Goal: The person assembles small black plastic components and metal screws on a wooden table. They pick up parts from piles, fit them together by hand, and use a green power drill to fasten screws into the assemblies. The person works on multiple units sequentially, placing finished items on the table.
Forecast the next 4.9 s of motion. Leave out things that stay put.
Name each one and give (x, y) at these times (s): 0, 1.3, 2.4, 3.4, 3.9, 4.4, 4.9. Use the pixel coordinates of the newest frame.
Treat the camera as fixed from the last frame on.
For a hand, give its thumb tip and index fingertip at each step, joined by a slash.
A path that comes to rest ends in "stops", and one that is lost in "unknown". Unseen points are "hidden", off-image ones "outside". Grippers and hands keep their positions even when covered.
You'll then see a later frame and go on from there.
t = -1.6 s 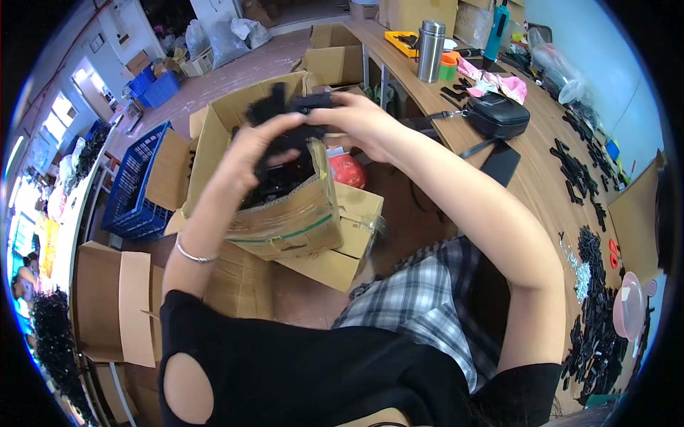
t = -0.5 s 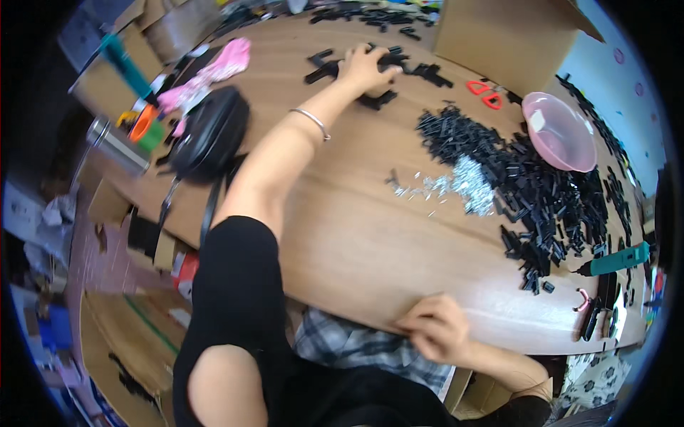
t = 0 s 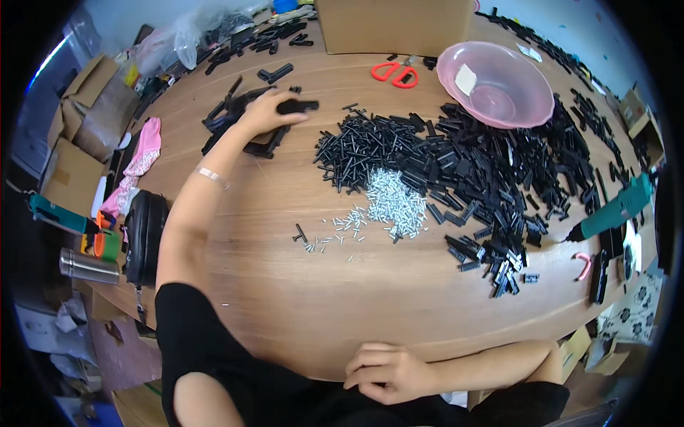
black L-shaped plastic housing: (297, 106) (420, 255) (401, 295) (397, 303) (386, 316) stops
black L-shaped plastic housing: hidden hidden hidden hidden (255, 165) (240, 175) (261, 144)
small black plastic insert: hidden (522, 188) (411, 291) hidden hidden hidden hidden
small black plastic insert: hidden hidden hidden hidden hidden (509, 192) (495, 213)
left hand: (302, 121)/(296, 98) (397, 271)/(402, 242) (422, 298)/(421, 272) (382, 296)/(372, 291) (244, 168)/(223, 167) (235, 180)/(221, 185) (249, 176)/(235, 167)
right hand: (361, 381)/(352, 385) (527, 194)/(528, 184) (424, 290)/(433, 291) (561, 196)/(553, 194) (555, 192)/(561, 186) (513, 195)/(516, 191) (497, 193)/(495, 186)

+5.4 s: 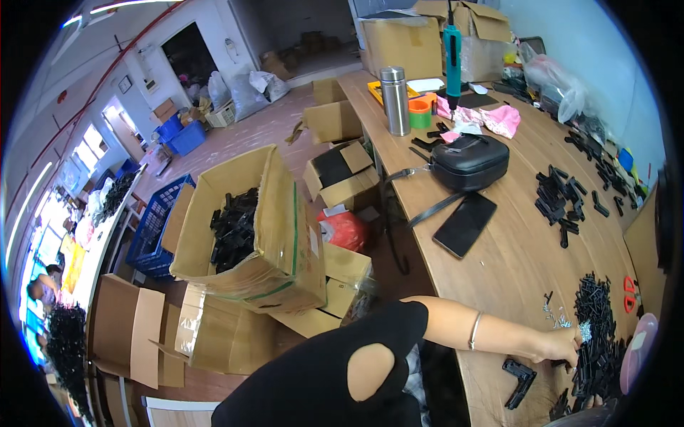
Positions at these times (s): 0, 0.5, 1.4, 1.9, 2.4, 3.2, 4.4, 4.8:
black L-shaped plastic housing: (565, 294) (562, 386) (566, 380) (560, 385) (524, 356) (526, 336) stops
black L-shaped plastic housing: hidden hidden hidden hidden hidden (562, 207) (560, 381) (562, 381)
small black plastic insert: (581, 395) (570, 392) (558, 380) hidden hidden hidden hidden hidden
left hand: (568, 364)/(582, 337) (548, 393)/(554, 385) (557, 394)/(571, 379) (553, 394)/(567, 380) (523, 336)/(526, 328) (556, 209)/(563, 194) (545, 383)/(557, 378) (547, 393)/(563, 382)
right hand: (591, 402)/(596, 400) (564, 401)/(573, 398) (560, 391)/(574, 380) (552, 393)/(567, 379) (578, 392)/(584, 382) unknown

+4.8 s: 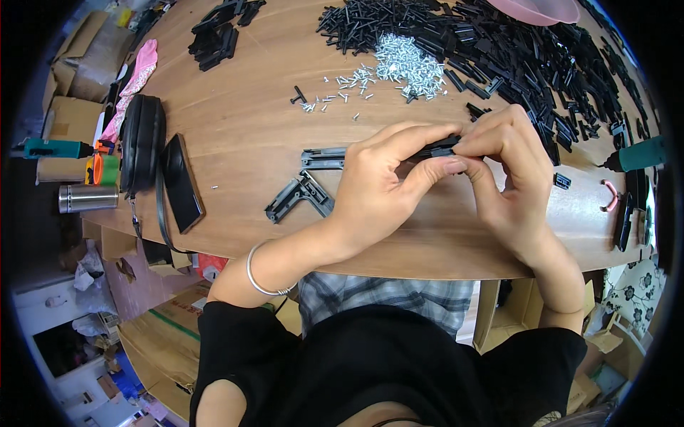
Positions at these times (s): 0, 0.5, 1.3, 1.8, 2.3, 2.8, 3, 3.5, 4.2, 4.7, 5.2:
black L-shaped plastic housing: (438, 148) (431, 148) (449, 157) (412, 193) stops
black L-shaped plastic housing: hidden hidden hidden hidden (215, 36) (460, 127) (466, 146) (443, 142) (442, 139) (450, 144) (378, 148)
small black plastic insert: hidden hidden hidden hidden hidden (556, 79) (537, 79) (450, 149) (438, 142) hidden hidden
left hand: (449, 166)/(451, 127) (453, 165)/(447, 103) (451, 166)/(444, 122) (324, 78)/(318, 81) (211, 45)/(208, 32) (443, 135)/(444, 111) (449, 144)/(452, 121) (445, 169)/(454, 129) (454, 161)/(436, 92) (440, 152)/(436, 106) (355, 135)/(336, 130)
right hand: (465, 155)/(474, 153) (454, 155)/(446, 128) (457, 160)/(450, 135) (568, 80)/(567, 63) (576, 96)/(576, 85) (561, 86)/(559, 77) (537, 87)/(531, 73) (463, 151)/(467, 138) (450, 144)/(452, 126) (463, 146)/(456, 123) (567, 118)/(567, 111)

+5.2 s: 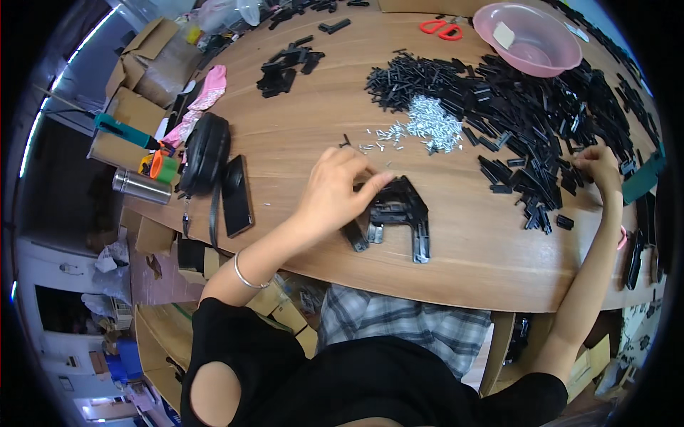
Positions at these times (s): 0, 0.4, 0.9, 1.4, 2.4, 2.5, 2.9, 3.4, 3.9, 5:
black L-shaped plastic housing: (402, 190) (415, 163) stops
black L-shaped plastic housing: hidden (270, 82) (261, 89) (446, 174) (429, 192) (433, 192) (430, 195) (427, 200) (354, 222) (351, 283)
small black plastic insert: hidden hidden (564, 123) (462, 178) hidden hidden hidden hidden hidden hidden
left hand: (384, 178)/(371, 174) (267, 79)/(256, 82) (258, 81)/(243, 83) (438, 181)/(440, 151) (436, 201)/(441, 174) (435, 202)/(441, 175) (431, 205)/(438, 177) (452, 211)/(444, 156) (379, 230)/(377, 185) (359, 291)/(369, 267)
right hand: (578, 164)/(579, 157) (577, 152)/(575, 149) (567, 119)/(568, 113) (479, 179)/(479, 169) (456, 196)/(463, 193) (454, 196)/(461, 193) (448, 207)/(458, 200) (451, 203)/(445, 182) (380, 221)/(361, 210) (390, 279)/(386, 264)

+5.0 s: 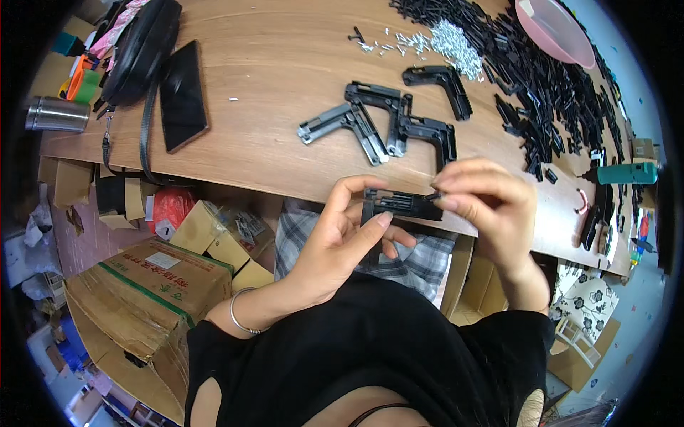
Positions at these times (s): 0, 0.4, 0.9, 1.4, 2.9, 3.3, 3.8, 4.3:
black L-shaped plastic housing: (444, 81) (444, 81) (444, 81) (444, 81) (465, 108) (455, 183) (467, 212) (483, 255)
black L-shaped plastic housing: (389, 205) (433, 241) (452, 260) (465, 299) (497, 191) stops
black T-shaped plastic pin: (434, 196) (440, 252) (457, 268) (468, 289) hidden hidden hidden hidden
black T-shaped plastic pin: hidden hidden hidden hidden (544, 157) (538, 190) (480, 224) hidden
left hand: (385, 216)/(388, 186) (428, 258)/(431, 220) (453, 275)/(460, 241) (453, 314)/(471, 269) (477, 124)/(472, 103) (468, 197)/(461, 160) (471, 241)/(473, 201) (478, 262)/(491, 221)
right hand: (439, 203)/(438, 183) (444, 258)/(456, 246) (458, 273)/(469, 265) (472, 289)/(465, 276) (553, 162)/(543, 146) (543, 199)/(532, 176) (490, 239)/(501, 222) (502, 248)/(499, 227)

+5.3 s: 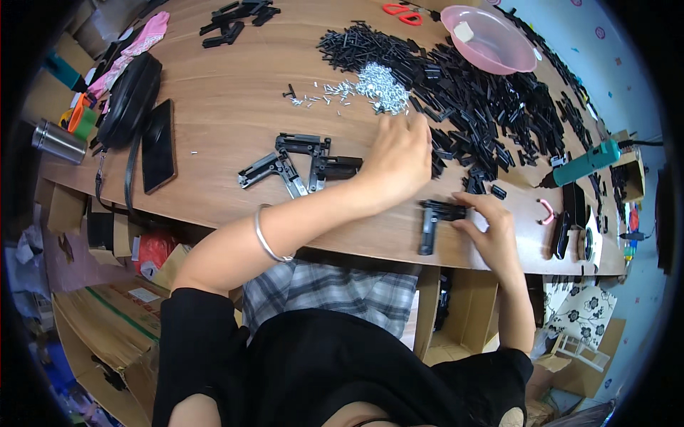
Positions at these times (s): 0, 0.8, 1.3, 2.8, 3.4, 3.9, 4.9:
black L-shaped plastic housing: (311, 146) (311, 146) (311, 146) (311, 146) (311, 146) (311, 146) (286, 166)
black L-shaped plastic housing: (344, 168) (359, 189) (327, 204) (380, 286) (388, 238) (386, 195) (344, 193)
black L-shaped plastic housing: (436, 163) (416, 175) (416, 175) (416, 175) (416, 175) (421, 168) (392, 168)
black L-shaped plastic housing: (436, 215) (454, 204) stops
left hand: (426, 145)/(420, 135) (340, 181)/(366, 155) (329, 210)/(328, 184) (386, 289)/(374, 237) (386, 246)/(376, 223) (370, 183)/(365, 170) (282, 175)/(285, 151)
right hand: (460, 223)/(461, 194) (385, 62)/(390, 56) (406, 132)/(403, 124) (412, 292)/(400, 269) (439, 212)/(432, 192) (443, 175)/(435, 155) (374, 62)/(375, 50)

